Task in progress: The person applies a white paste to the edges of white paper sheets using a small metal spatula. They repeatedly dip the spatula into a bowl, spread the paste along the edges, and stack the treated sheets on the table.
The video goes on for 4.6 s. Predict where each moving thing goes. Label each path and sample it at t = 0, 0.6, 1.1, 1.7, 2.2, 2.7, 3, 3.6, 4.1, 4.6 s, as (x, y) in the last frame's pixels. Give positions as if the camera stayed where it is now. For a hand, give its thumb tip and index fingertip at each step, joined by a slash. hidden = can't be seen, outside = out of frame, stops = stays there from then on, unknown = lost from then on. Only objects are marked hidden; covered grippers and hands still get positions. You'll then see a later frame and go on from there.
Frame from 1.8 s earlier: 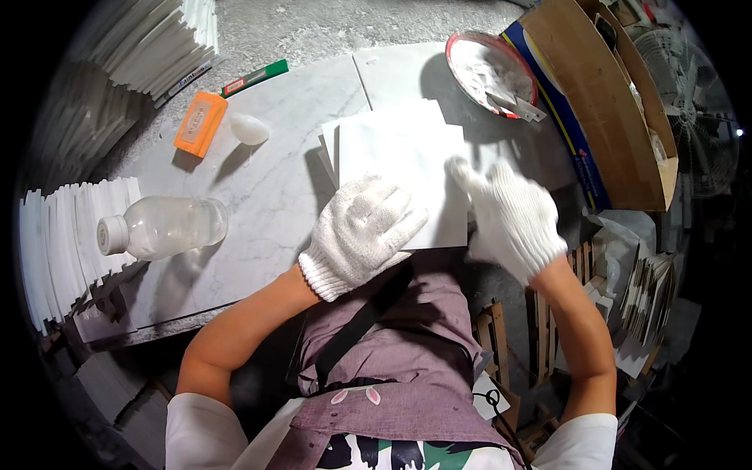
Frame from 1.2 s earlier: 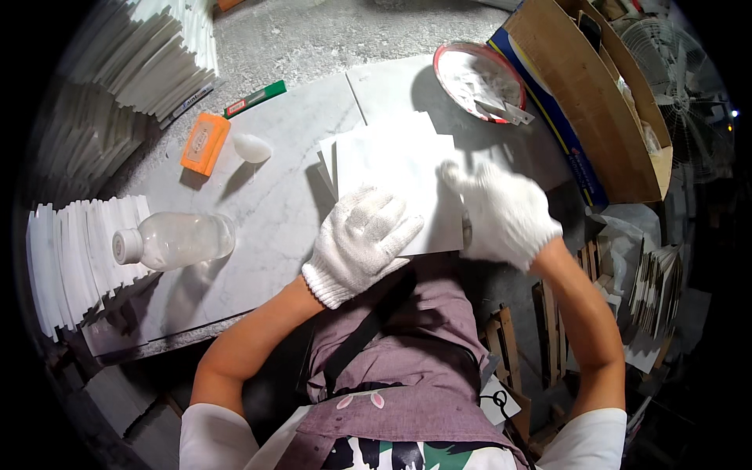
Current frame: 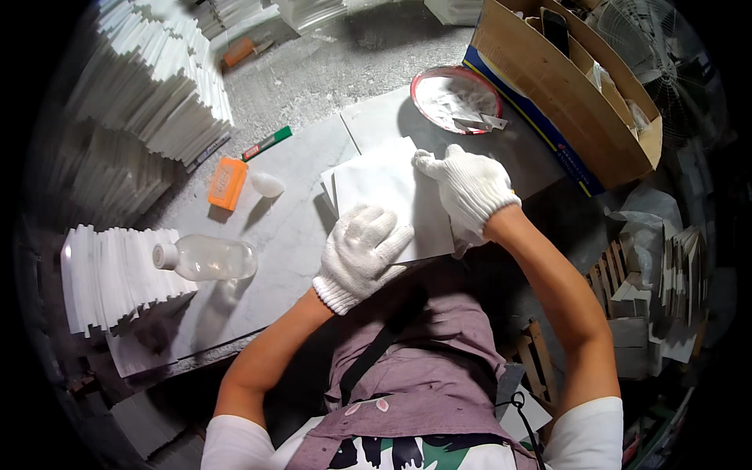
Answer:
clear plastic water bottle: (208, 257) (208, 257) (209, 250) (356, 195) (380, 179) (368, 180) (253, 209) (197, 281) stops
white work glove with yellow cuff: (458, 223) (485, 267) (478, 280) (478, 283) (479, 284) (479, 277) (488, 268) (481, 225) (505, 201) (466, 228)
left hand: (413, 268)/(405, 232) (216, 271)/(165, 273) (236, 250)/(194, 238) (333, 225)/(342, 165) (348, 207)/(359, 149) (352, 210)/(346, 151) (290, 230)/(238, 200) (227, 297)/(196, 294) (408, 274)/(405, 241) (405, 273)/(405, 244)
right hand: (452, 198)/(433, 168) (499, 240)/(503, 208) (494, 259)/(494, 239) (496, 263)/(496, 243) (498, 262)/(498, 242) (498, 261)/(501, 237) (506, 255)/(515, 223) (483, 203)/(471, 184) (430, 190)/(413, 177) (448, 182)/(432, 171)

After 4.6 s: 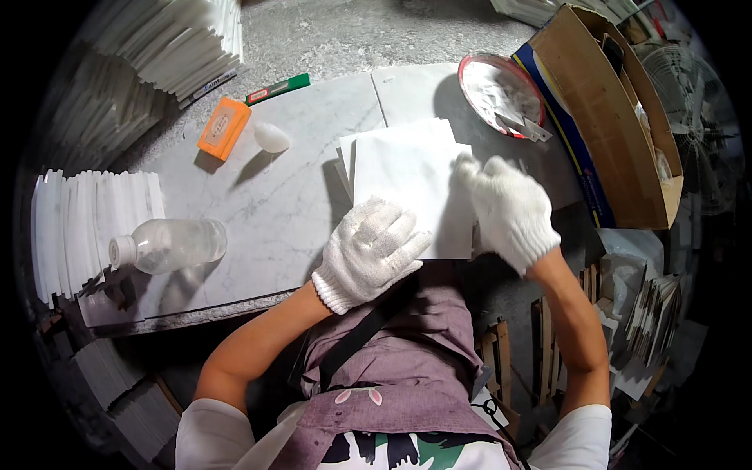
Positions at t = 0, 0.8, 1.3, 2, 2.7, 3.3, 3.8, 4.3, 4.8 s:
white work glove with yellow cuff: (485, 233) (494, 232) (491, 232) (485, 227) (477, 216) (532, 239) (342, 23) stops
left hand: (414, 267)/(423, 238) (416, 265)/(426, 235) (415, 266)/(424, 239) (415, 262)/(423, 237) (414, 261)/(425, 237) (413, 255)/(422, 232) (414, 254)/(426, 232) (301, 181)/(251, 159) (288, 156)/(240, 130)
right hand: (482, 181)/(465, 163) (474, 173)/(470, 168) (471, 191)/(464, 157) (481, 186)/(466, 164) (458, 195)/(467, 165) (553, 212)/(538, 184) (495, 71)/(521, 19) (533, 153)/(545, 128) (505, 136)/(510, 124)

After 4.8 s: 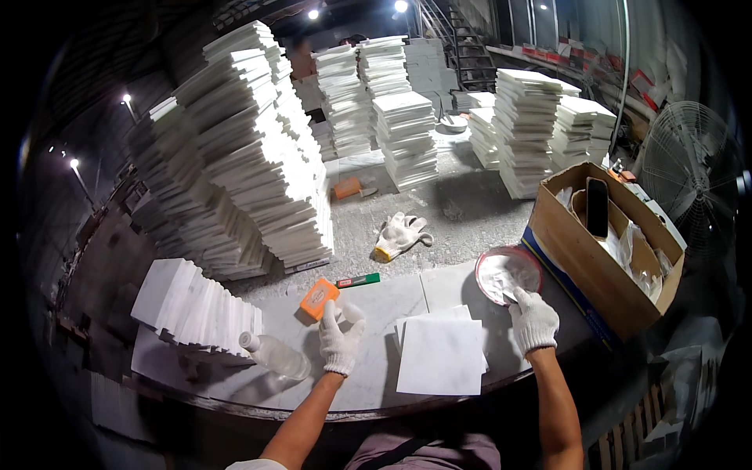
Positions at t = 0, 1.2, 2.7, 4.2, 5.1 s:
small translucent squeeze bottle: (350, 314) (367, 321) (377, 329) (376, 326) (430, 341)
thin dark metal blade: hidden hidden (505, 294) (507, 345) (513, 362)
left hand: (362, 327)/(330, 302) (374, 322)/(362, 315) (388, 331)/(373, 323) (388, 329)/(372, 320) (441, 352)/(433, 334)
right hand: (514, 307)/(517, 296) (538, 290)/(538, 283) (514, 300)/(517, 292) (515, 361)/(527, 346) (512, 379)/(515, 357)

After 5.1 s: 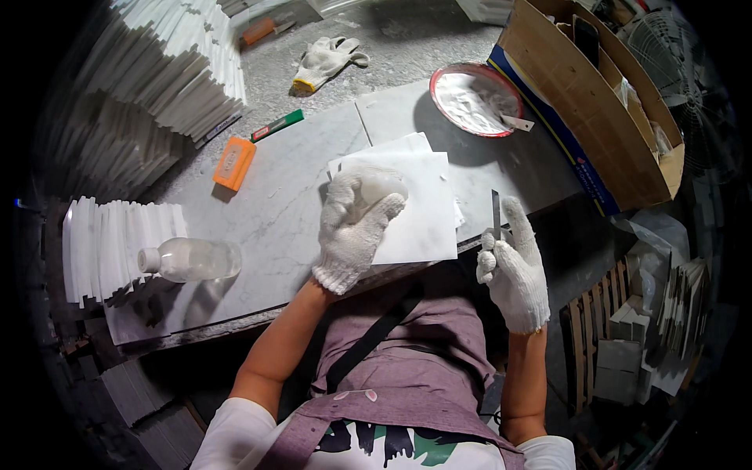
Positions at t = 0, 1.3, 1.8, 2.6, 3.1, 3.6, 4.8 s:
small translucent squeeze bottle: (378, 188) (384, 192) (384, 190) (395, 164) (402, 166) (409, 168) (415, 168)
thin dark metal blade: (496, 215) (450, 189) (450, 193) (487, 235) (493, 242) stops
left hand: (397, 204)/(381, 178) (405, 212)/(385, 180) (405, 207)/(389, 181) (375, 175)/(390, 147) (397, 181)/(404, 148) (404, 183)/(413, 148) (405, 175)/(414, 155)
right hand: (499, 240)/(497, 207) (467, 217)/(457, 189) (466, 219)/(458, 195) (487, 263)/(492, 239) (490, 271)/(498, 246) stops

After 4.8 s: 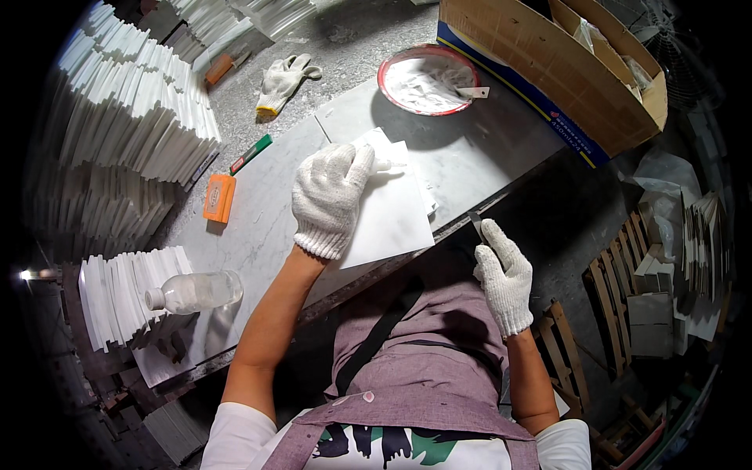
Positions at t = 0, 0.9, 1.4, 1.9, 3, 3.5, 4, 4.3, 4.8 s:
small translucent squeeze bottle: (375, 164) (361, 161) (249, 183) (257, 188) stops
thin dark metal blade: (477, 222) (485, 221) (493, 218) (490, 216) (477, 227) stops
left hand: (369, 174)/(369, 153) (349, 173)/(349, 145) (263, 181)/(244, 177) (270, 198)/(238, 189) (402, 212)/(381, 167) (404, 212)/(382, 166) unknown
right hand: (479, 250)/(482, 225) (484, 249)/(490, 222) (490, 250)/(486, 219) (490, 247)/(484, 229) (477, 254)/(470, 241) stops

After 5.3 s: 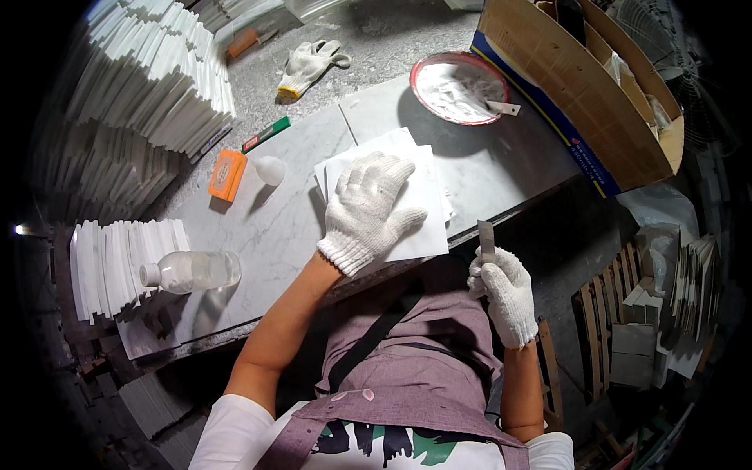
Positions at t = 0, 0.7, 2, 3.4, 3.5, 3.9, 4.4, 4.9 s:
thin dark metal blade: (486, 239) (489, 237) (480, 160) (415, 156) (415, 156) (409, 184) (413, 162) (412, 170)
left hand: (420, 217)/(407, 167) (436, 190)/(423, 140) (474, 320)/(482, 285) (426, 272)/(423, 233) stops
right hand: (485, 265)/(478, 252) (487, 264)/(482, 250) (492, 190)/(494, 168) (443, 175)/(435, 158) (443, 175)/(435, 158) (443, 198)/(435, 181) (445, 173)/(435, 158) (445, 181)/(435, 165)

